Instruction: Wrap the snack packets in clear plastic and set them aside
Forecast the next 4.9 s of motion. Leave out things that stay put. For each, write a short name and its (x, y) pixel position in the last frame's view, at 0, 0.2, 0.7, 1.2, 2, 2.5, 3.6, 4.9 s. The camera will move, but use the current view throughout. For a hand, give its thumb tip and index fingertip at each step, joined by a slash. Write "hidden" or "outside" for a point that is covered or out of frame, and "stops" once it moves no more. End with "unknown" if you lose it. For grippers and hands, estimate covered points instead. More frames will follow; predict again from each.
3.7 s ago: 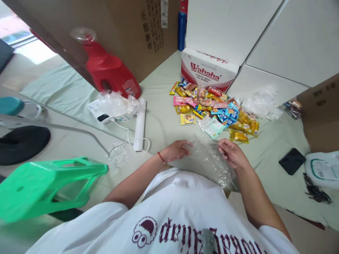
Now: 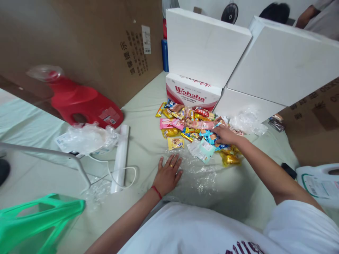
clear plastic wrap sheet: (196, 176) (197, 176) (197, 178) (196, 177) (200, 178) (191, 184) (191, 181) (186, 171)
blue biscuit packets: (213, 136) (214, 138) (218, 145) (219, 150) (224, 164) (185, 171) (191, 174) (191, 174)
left hand: (181, 171)/(183, 160) (181, 171)/(183, 160) (181, 171)/(183, 160) (181, 170)/(183, 161) (181, 170)/(183, 160) (177, 168)/(179, 156) (173, 185)/(180, 179) (173, 187)/(172, 190)
right hand: (215, 141)/(210, 132) (215, 141)/(209, 134) (215, 140)/(213, 139) (223, 149)/(220, 148) (225, 167)/(225, 162) (187, 173)/(187, 170) (202, 211)/(196, 193) (194, 165)/(197, 169)

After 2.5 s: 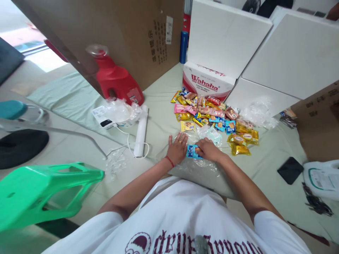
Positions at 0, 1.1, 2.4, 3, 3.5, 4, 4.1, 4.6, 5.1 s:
clear plastic wrap sheet: (199, 161) (199, 157) (195, 148) (189, 146) (194, 148) (198, 150) (198, 151) (190, 152) (189, 154)
left hand: (187, 145)/(189, 137) (183, 159)/(189, 155) (183, 159)/(182, 162) (186, 159)/(193, 156) (189, 147)/(189, 144) (191, 148)/(190, 150) (190, 148)/(190, 148) (183, 148)/(182, 144) (182, 152)/(182, 154)
right hand: (196, 151)/(196, 149) (207, 181)/(203, 166) (203, 146)/(205, 150) (203, 146)/(206, 151) (194, 139)/(196, 137) (196, 136)/(197, 139) (197, 135)/(198, 138) (202, 159)/(191, 157) (200, 162)/(189, 161)

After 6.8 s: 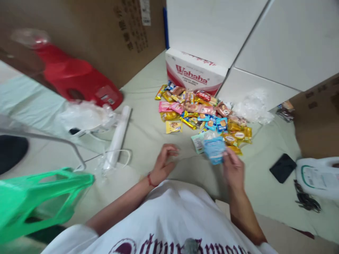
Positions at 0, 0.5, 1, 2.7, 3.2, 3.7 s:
clear plastic wrap sheet: (214, 150) (279, 120) (279, 115) stops
blue biscuit packets: (214, 150) (279, 120) (279, 115) stops
clear plastic wrap sheet: (209, 136) (209, 136) (209, 136) (190, 145) (187, 153) (189, 141)
left hand: (175, 163)/(174, 152) (161, 157)/(163, 155) (161, 157)/(164, 156) (179, 139)/(178, 142) (181, 140)/(180, 145) (178, 135)/(180, 140)
right hand: (224, 153)/(223, 147) (283, 118)/(286, 119) (272, 111)/(267, 112) (207, 144)/(206, 143) (205, 157)/(201, 160) (199, 143)/(199, 138)

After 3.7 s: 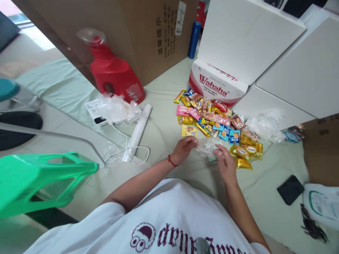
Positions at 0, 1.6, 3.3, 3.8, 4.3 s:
clear plastic wrap sheet: (207, 148) (195, 160) (199, 167) stops
left hand: (199, 141)/(198, 145) (179, 150)/(174, 151) (188, 151)/(193, 146) stops
right hand: (216, 152)/(215, 146) (217, 155)/(217, 156) (229, 129)/(231, 126) (234, 131)/(235, 133) (225, 127)/(229, 125)

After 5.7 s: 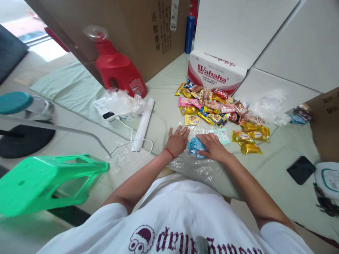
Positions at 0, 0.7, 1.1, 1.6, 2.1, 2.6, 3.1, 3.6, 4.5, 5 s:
clear plastic wrap sheet: (196, 154) (196, 151) (198, 140) (199, 140) (193, 142) (205, 144) (203, 145) (209, 144) hidden hidden
blue biscuit packets: (197, 147) (201, 149) (201, 149) (201, 149) (197, 147) (204, 145) (202, 146) (208, 145) hidden hidden
left hand: (188, 138)/(191, 131) (174, 173)/(184, 154) (178, 140)/(174, 146) (174, 131)/(171, 126) (183, 134)/(180, 133) (199, 140)/(202, 142) (200, 145)/(195, 129) (210, 152)/(210, 146) (182, 146)/(183, 143) (185, 148)/(185, 146)
right hand: (197, 151)/(196, 137) (213, 175)/(210, 176) (219, 145)/(221, 151) (206, 128)/(207, 120) (203, 143)/(196, 143) (202, 158)/(196, 154) (216, 146)/(216, 146) (216, 137)/(208, 141) unknown

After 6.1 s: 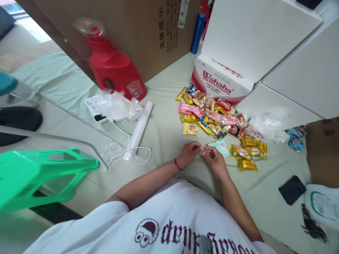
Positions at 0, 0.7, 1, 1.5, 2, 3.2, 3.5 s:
clear plastic wrap sheet: (203, 148) (205, 147) (209, 151) (207, 157) (214, 150) (208, 147) (203, 149)
left hand: (203, 147)/(200, 149) (202, 147)/(196, 148) (202, 146)/(195, 148) (197, 148)/(192, 149) (217, 154)/(211, 154) (193, 144)/(190, 145) (190, 142)/(186, 144)
right hand: (206, 152)/(207, 149) (215, 149)/(214, 151) (222, 153)/(223, 150) (220, 147)/(219, 150) (214, 152)/(215, 144) (214, 148)/(224, 130) (216, 154)/(217, 155)

